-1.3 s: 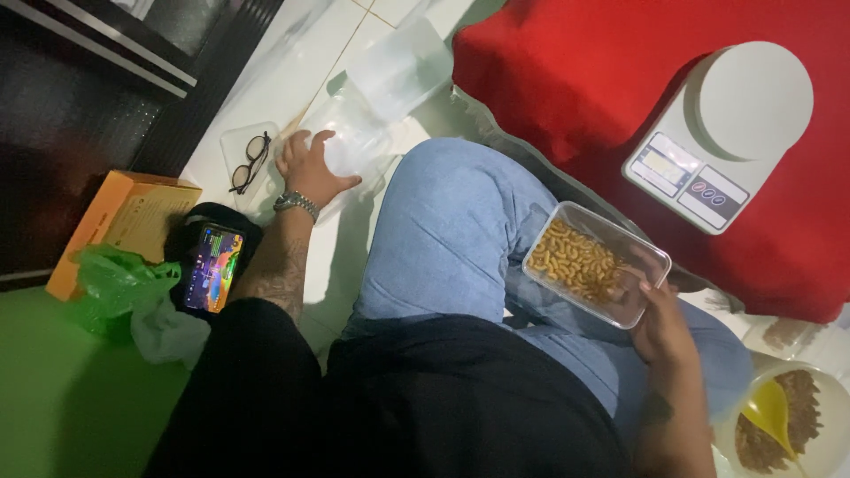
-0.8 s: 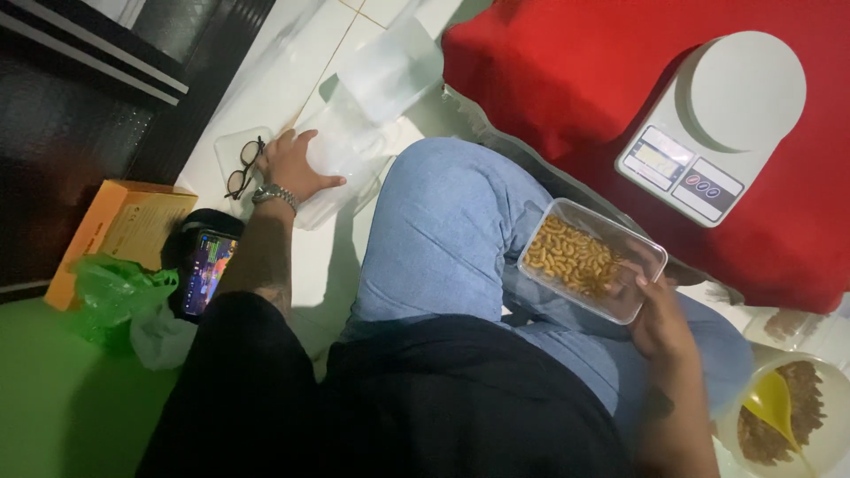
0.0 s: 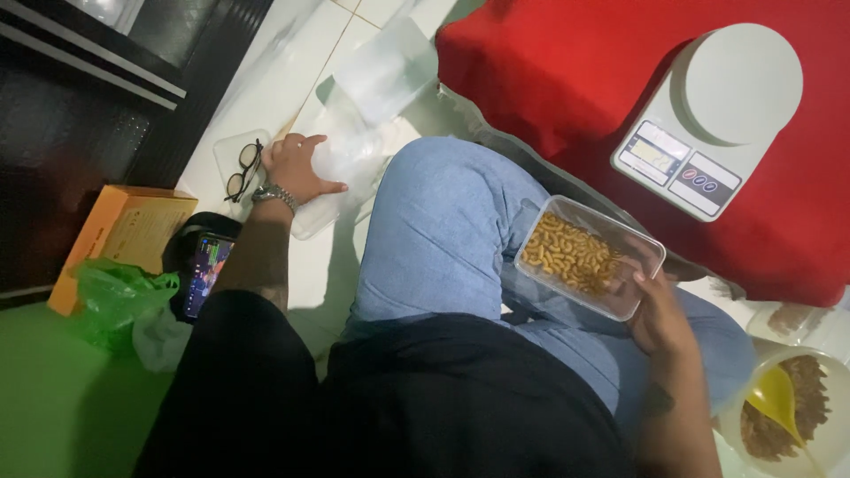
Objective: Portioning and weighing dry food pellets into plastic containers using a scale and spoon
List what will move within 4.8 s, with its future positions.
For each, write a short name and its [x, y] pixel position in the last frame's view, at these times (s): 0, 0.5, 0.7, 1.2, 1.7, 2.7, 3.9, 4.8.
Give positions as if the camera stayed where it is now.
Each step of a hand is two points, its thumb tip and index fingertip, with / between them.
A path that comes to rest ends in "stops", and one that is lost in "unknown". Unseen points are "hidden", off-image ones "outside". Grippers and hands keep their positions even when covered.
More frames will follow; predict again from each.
clear plastic lid: [332, 173] [333, 176] [333, 176] [333, 180] [322, 183] [586, 253] [604, 258] [600, 257]
left hand: [345, 190]/[324, 141] [350, 191]/[326, 130] [352, 194]/[324, 127] [349, 204]/[323, 141] [343, 222]/[338, 162] [551, 296]/[609, 251] [575, 300]/[631, 259] [577, 303]/[633, 257]
right hand: [635, 274]/[632, 237] [635, 275]/[624, 239] [635, 276]/[628, 239] [632, 274]/[623, 240] [630, 275]/[624, 240] [686, 257]/[648, 230] [648, 260]/[638, 229] [639, 262]/[636, 230]

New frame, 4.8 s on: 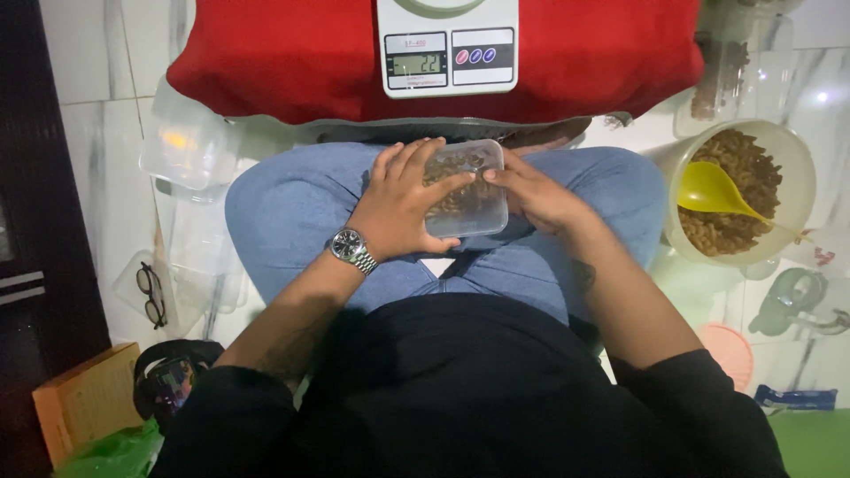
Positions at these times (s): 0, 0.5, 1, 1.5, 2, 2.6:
clear plastic container of pellets: [449, 193] [450, 197] [453, 202] [809, 66] [794, 73] [774, 62]
clear plastic lid: [449, 190] [450, 193] [454, 198] [822, 56] [805, 67] [783, 58]
left hand: [457, 244]/[469, 174] [454, 247]/[466, 181] [452, 265]/[463, 177] [321, 246]/[289, 202] [310, 231]/[289, 199] [312, 227]/[288, 198]
right hand: [483, 173]/[474, 140] [481, 180]/[475, 144] [479, 192]/[474, 149] outside outside/[848, 106] [799, 115]/[829, 107]

